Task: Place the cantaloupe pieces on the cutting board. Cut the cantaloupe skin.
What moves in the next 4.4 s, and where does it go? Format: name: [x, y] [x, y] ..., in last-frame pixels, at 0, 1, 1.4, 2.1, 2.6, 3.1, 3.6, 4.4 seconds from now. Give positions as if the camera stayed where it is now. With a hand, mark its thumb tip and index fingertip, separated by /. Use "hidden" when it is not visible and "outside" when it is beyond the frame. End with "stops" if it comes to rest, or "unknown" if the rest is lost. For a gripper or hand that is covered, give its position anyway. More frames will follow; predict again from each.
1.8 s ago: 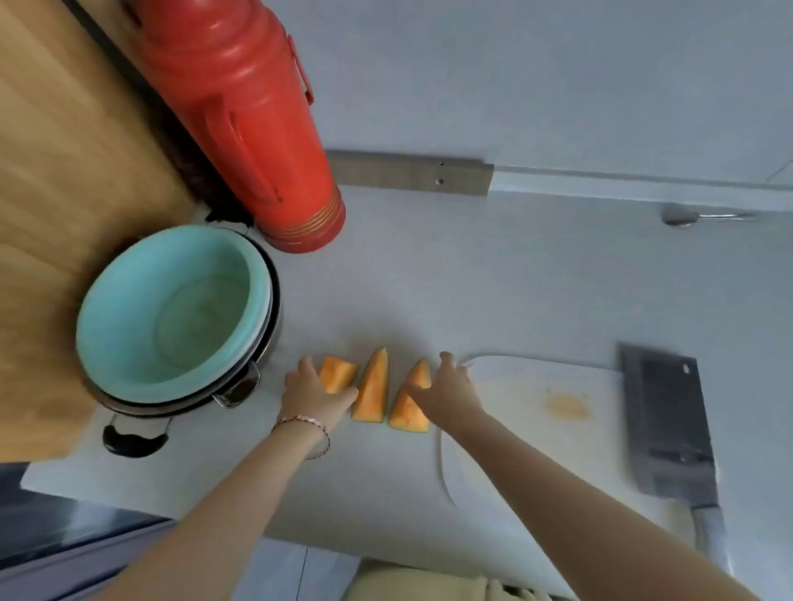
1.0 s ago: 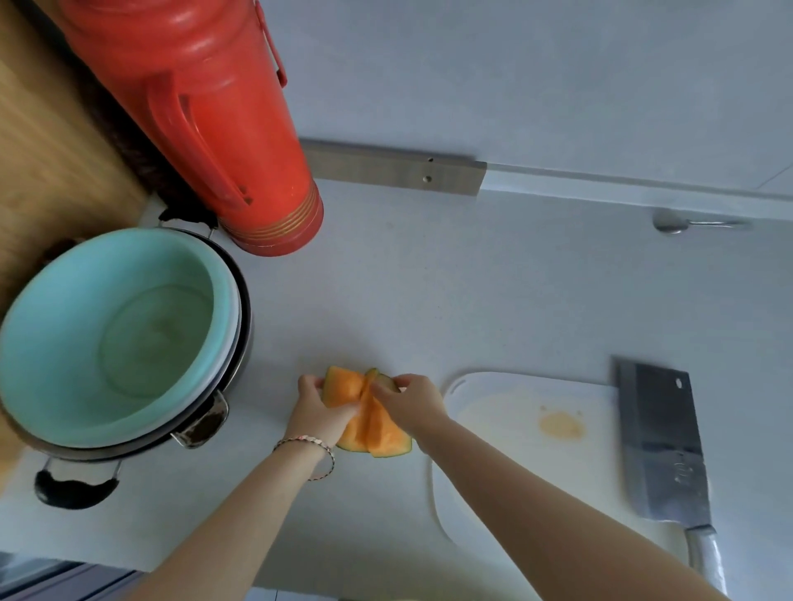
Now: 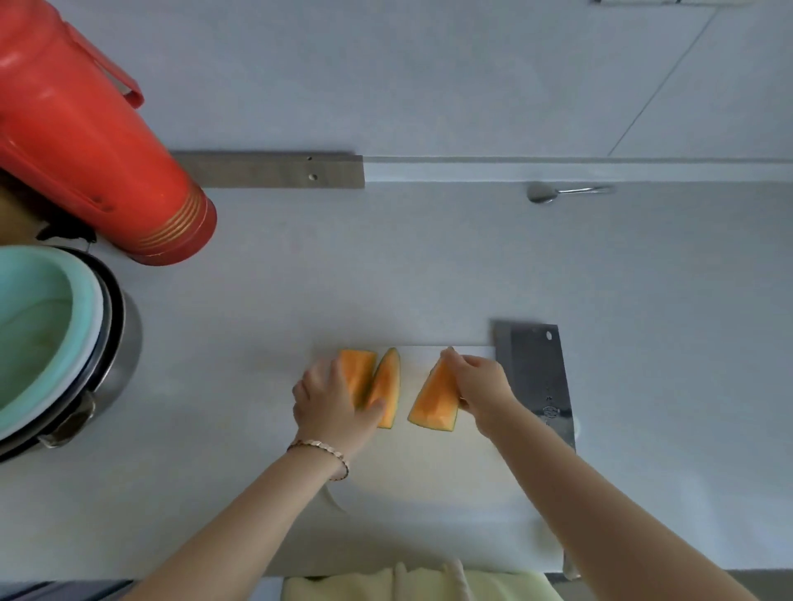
triangular cantaloupe wedge: [435, 398] [463, 428] [480, 404] [479, 406] [475, 401] [471, 398] [462, 397] [482, 405]
steel cleaver: [540, 378] [543, 394] [586, 340] [528, 368] [524, 374] [506, 371] [545, 365] [531, 371]
left hand: [384, 394]/[345, 363] [473, 437]/[452, 425] [479, 412]/[469, 410] [486, 420]/[463, 415] [488, 414]/[462, 410] [483, 407]/[456, 403] [458, 399]/[440, 398] [499, 435]/[475, 414]
right hand: [443, 354]/[437, 366] [571, 477]/[591, 490] [619, 430]/[635, 452] [566, 411]/[577, 469] [557, 413]/[575, 471] [534, 418]/[545, 472] [584, 415]/[597, 468] [566, 409]/[582, 462]

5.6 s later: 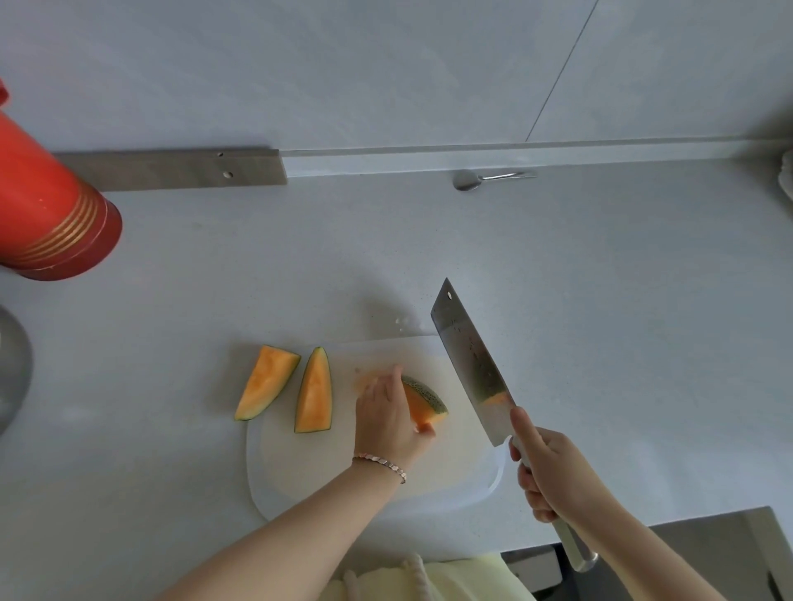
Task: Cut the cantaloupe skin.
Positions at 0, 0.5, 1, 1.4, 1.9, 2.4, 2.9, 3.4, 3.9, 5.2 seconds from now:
triangular cantaloupe wedge: [421, 403] [421, 382] [416, 380] [413, 383] [413, 384] [400, 392] [386, 400] [402, 393] [403, 389] [396, 386]
steel cleaver: [473, 366] [475, 371] [449, 352] [441, 362] [446, 369] [436, 374] [409, 359] [434, 337] [410, 351] [428, 372]
left hand: [431, 421]/[398, 360] [429, 394]/[409, 343] [426, 393]/[393, 343] [424, 398]/[392, 346] [427, 402]/[397, 344] [414, 411]/[388, 351] [392, 421]/[367, 368] [414, 409]/[390, 352] [416, 406]/[386, 350] [405, 415]/[387, 355]
right hand: [506, 406]/[524, 460] [506, 411]/[525, 464] [486, 407]/[504, 460] [477, 414]/[497, 469] [477, 403]/[494, 466] [461, 414]/[466, 472] [426, 409]/[435, 460] [470, 391]/[488, 445] [446, 406]/[468, 452] [459, 414]/[471, 469]

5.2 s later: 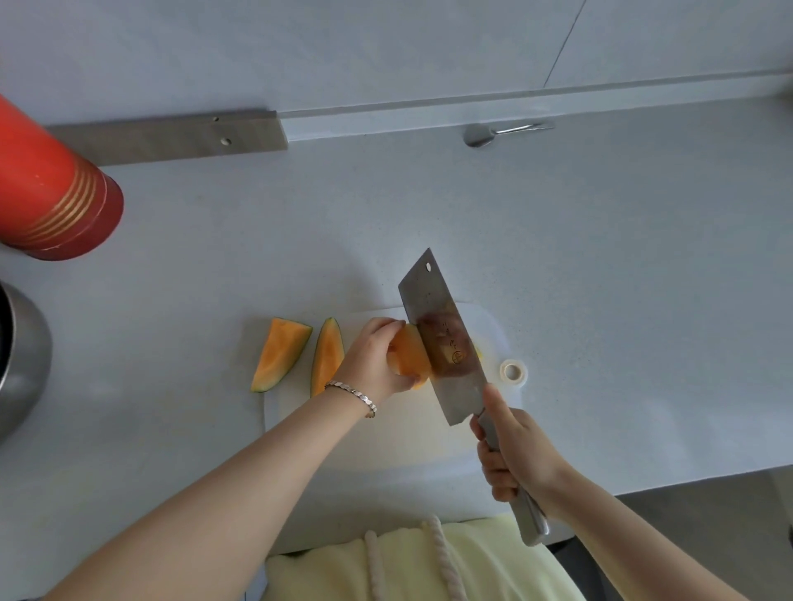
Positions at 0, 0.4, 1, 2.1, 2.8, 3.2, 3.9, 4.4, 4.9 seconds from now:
triangular cantaloupe wedge: [410, 354] [403, 356] [400, 360] [385, 372] [389, 365] [396, 363] [405, 362] [468, 338] [468, 338]
steel cleaver: [442, 340] [425, 316] [441, 303] [380, 336] [386, 306] [421, 317] [494, 297] [503, 364] [536, 369]
netted cantaloupe rind piece: hidden hidden hidden [409, 346] [411, 330] hidden hidden [477, 354] [515, 354]
left hand: [420, 383]/[400, 323] [410, 382]/[395, 323] [422, 387]/[398, 334] [416, 363]/[404, 380] [407, 365]/[398, 385] [413, 371]/[402, 379] [405, 357]/[389, 342] [491, 365]/[493, 310] [529, 367]/[530, 329]
right hand: [476, 380]/[489, 434] [452, 366]/[448, 414] [480, 364]/[492, 413] [417, 389]/[445, 428] [417, 358]/[439, 406] [447, 361]/[456, 410] [529, 349]/[536, 401] [516, 396]/[552, 396] [546, 396]/[572, 396]

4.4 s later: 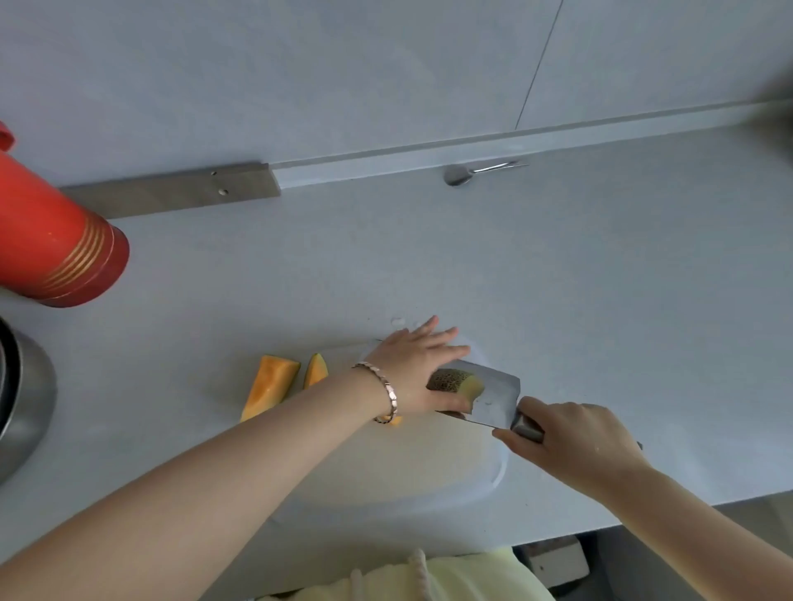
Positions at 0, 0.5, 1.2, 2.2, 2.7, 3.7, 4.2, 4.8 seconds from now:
triangular cantaloupe wedge: [393, 420] [393, 420] [393, 420] [402, 393] [390, 391] [386, 394] [382, 394] [381, 390]
steel cleaver: [478, 394] [513, 398] [482, 402] [455, 360] [446, 363] [395, 370] [411, 358] [454, 345]
netted cantaloupe rind piece: [456, 384] [495, 383] [435, 312] [418, 323] stops
left hand: [466, 396]/[470, 341] [507, 396]/[509, 357] [463, 324]/[453, 331] [378, 394]/[391, 374] [390, 378]/[383, 382] [378, 373]/[385, 368] [374, 380]/[368, 357] [373, 377]/[372, 356]
right hand: [491, 426]/[527, 425] [522, 425]/[550, 424] [535, 444]/[588, 463] [495, 419]/[507, 464] [492, 419]/[503, 463] [427, 411]/[451, 452] [446, 405]/[454, 454] [483, 394]/[486, 442]

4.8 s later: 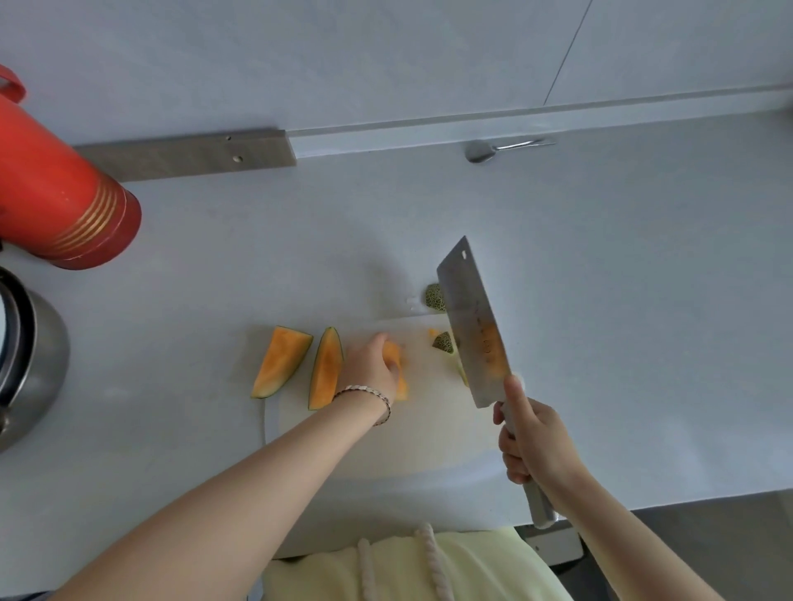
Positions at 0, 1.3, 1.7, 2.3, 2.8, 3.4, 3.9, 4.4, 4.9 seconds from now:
narrow cantaloupe wedge: [325, 369] [401, 403] [377, 385] [389, 383] [395, 379] [396, 379] [389, 380] [399, 378] [400, 379]
triangular cantaloupe wedge: [394, 367] [365, 349] stops
steel cleaver: [473, 325] [481, 339] [481, 349] [443, 349] [401, 351] [393, 345] [450, 335] [407, 340] [392, 344]
left hand: [386, 354]/[385, 333] [409, 397]/[404, 402] [373, 372]/[363, 386] [403, 393]/[381, 409] [408, 387]/[390, 392] [408, 389]/[392, 382] [409, 393]/[393, 398] [416, 389]/[417, 391] [418, 392]/[415, 390]
right hand: [501, 375]/[501, 423] [516, 391]/[528, 442] [517, 403]/[532, 452] [480, 393]/[499, 445] [443, 410]/[478, 459] [431, 400]/[463, 445] [475, 392]/[472, 440] [442, 387]/[465, 433] [437, 400]/[474, 447]

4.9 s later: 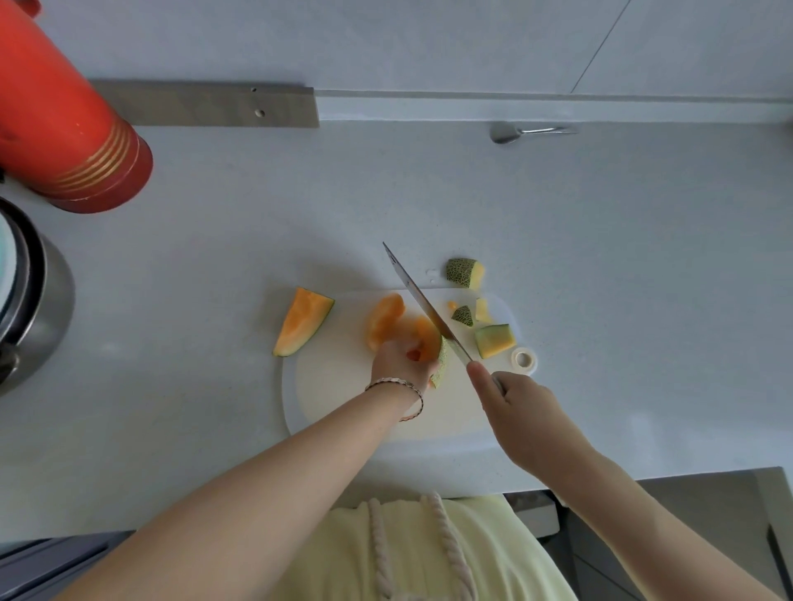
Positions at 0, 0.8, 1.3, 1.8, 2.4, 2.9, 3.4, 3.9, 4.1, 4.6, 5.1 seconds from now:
narrow cantaloupe wedge: [428, 344] [429, 348] [437, 360] [437, 360] [437, 360] [424, 345] [427, 360] [432, 352] stops
steel cleaver: [429, 307] [458, 304] [497, 330] [507, 344] [502, 318] [474, 305] [427, 323] [442, 325] [437, 322] [433, 313] [445, 314]
left hand: [438, 360]/[438, 358] [430, 362]/[430, 350] [480, 277]/[478, 268] [509, 313]/[497, 304] [468, 233]/[475, 225] [433, 375]/[432, 381] [409, 354]/[399, 339] [425, 360]/[421, 341] [428, 362]/[426, 347] [424, 355]/[429, 347] [431, 356]/[427, 341]
right hand: [471, 363]/[506, 408] [485, 353]/[483, 400] [526, 360]/[556, 388] [526, 370]/[553, 377] [541, 368]/[575, 407] [506, 345]/[517, 398] [467, 387]/[505, 437] [472, 384]/[489, 434] [470, 383]/[492, 437] [465, 370]/[486, 427] [473, 362]/[479, 410]

